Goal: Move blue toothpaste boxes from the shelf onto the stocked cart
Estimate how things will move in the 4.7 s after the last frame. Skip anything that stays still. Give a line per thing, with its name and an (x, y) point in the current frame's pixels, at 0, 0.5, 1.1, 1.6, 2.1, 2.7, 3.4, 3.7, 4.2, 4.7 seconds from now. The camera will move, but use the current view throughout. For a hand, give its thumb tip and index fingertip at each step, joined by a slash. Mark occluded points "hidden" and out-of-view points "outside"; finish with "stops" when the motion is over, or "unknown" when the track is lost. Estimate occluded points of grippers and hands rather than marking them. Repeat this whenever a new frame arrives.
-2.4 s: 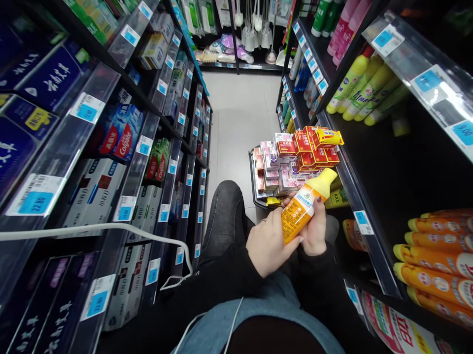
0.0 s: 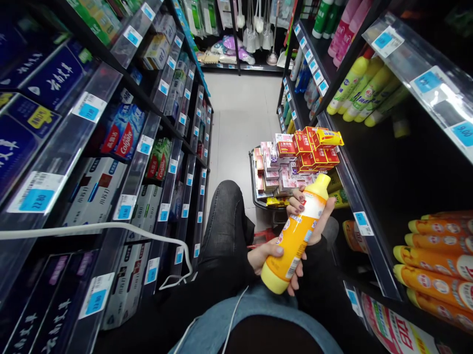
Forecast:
orange dish soap bottle with yellow cap: (297, 233) (309, 222) (307, 239) (310, 228) (311, 247) (313, 234) (311, 230) (302, 240) (295, 232) (294, 229)
left hand: (287, 253)/(304, 258) (304, 256)/(291, 238) (295, 260)/(310, 264) (296, 253)/(288, 234) (290, 258)/(305, 272) (303, 276)/(301, 250) (296, 258)/(289, 238) (282, 260)/(298, 264) (266, 239)/(286, 258) (274, 232)/(298, 252)
right hand: (334, 197)/(306, 190) (327, 205)/(316, 199) (346, 215)/(323, 201) (331, 211)/(327, 208) (349, 226)/(337, 216) (343, 213)/(329, 207) (334, 214)/(327, 210) (338, 221)/(320, 205) (331, 215)/(310, 203) (320, 199)/(305, 198)

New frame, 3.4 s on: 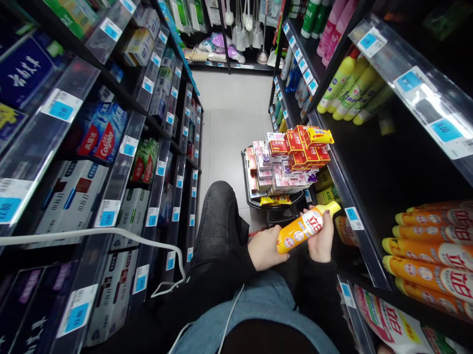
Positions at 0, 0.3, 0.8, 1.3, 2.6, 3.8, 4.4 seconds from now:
orange dish soap bottle with yellow cap: (305, 228) (295, 238) (288, 230) (287, 228) (299, 232) (301, 229) (304, 228)
left hand: (290, 256)/(283, 237) (276, 259)/(292, 262) (259, 239)/(280, 257) (267, 232)/(291, 250) (287, 275)/(293, 251) (291, 264)/(285, 242) (290, 256)/(293, 230)
right hand: (326, 211)/(319, 207) (329, 217)/(312, 203) (322, 212)/(302, 201) (312, 196)/(298, 197) (325, 223)/(307, 206) (331, 208)/(319, 203) (312, 227)/(311, 212)

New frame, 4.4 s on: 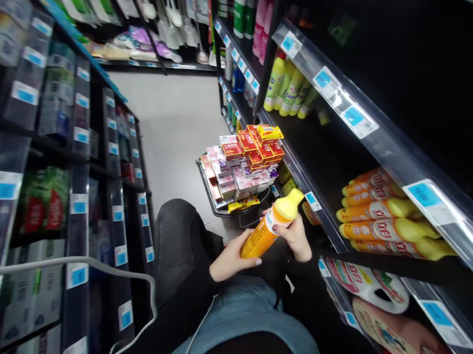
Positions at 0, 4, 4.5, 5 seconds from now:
orange dish soap bottle with yellow cap: (269, 227) hidden (360, 192) (360, 192)
dark blue toothpaste box: hidden hidden (250, 230) (265, 240)
right hand: (273, 225)/(271, 210) (272, 224)/(264, 211) (288, 220)/(281, 206) (306, 243)/(301, 210)

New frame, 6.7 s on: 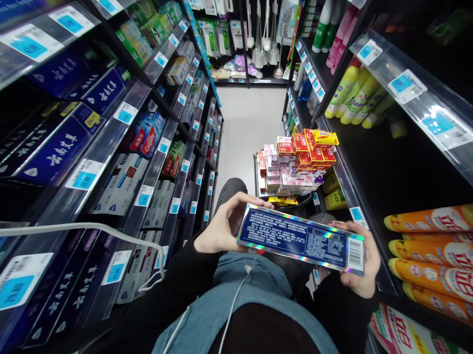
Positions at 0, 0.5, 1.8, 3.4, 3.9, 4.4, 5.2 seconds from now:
dark blue toothpaste box: (301, 239) (301, 187) (304, 178) hidden hidden (305, 180) (305, 180)
dark blue toothpaste box: hidden hidden hidden hidden hidden (72, 92) (292, 211)
left hand: (257, 259)/(260, 207) (283, 195)/(283, 178) (290, 186)/(285, 170) outside outside (32, 136)/outside (246, 227)/(239, 184)
right hand: (346, 281)/(349, 225) (317, 199)/(318, 184) (315, 185)/(325, 176) unknown

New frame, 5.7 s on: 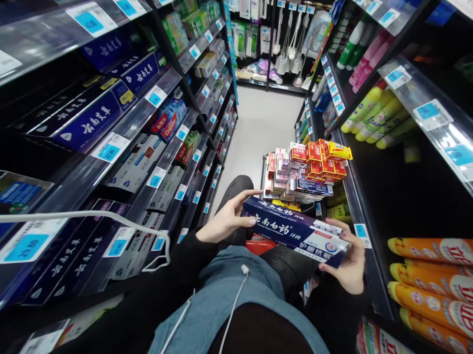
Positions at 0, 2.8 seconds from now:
dark blue toothpaste box: (294, 230) (290, 128)
left hand: (256, 222)/(262, 193) (292, 142)/(292, 136)

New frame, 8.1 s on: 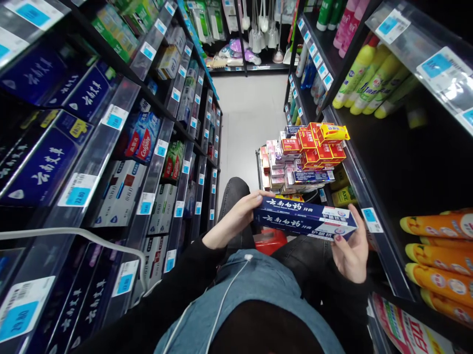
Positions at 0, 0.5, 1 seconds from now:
left hand: (264, 197)/(273, 197) (266, 207)/(274, 197) (272, 228)/(274, 199)
right hand: (336, 232)/(348, 208) (340, 246)/(359, 222) (344, 249)/(346, 214)

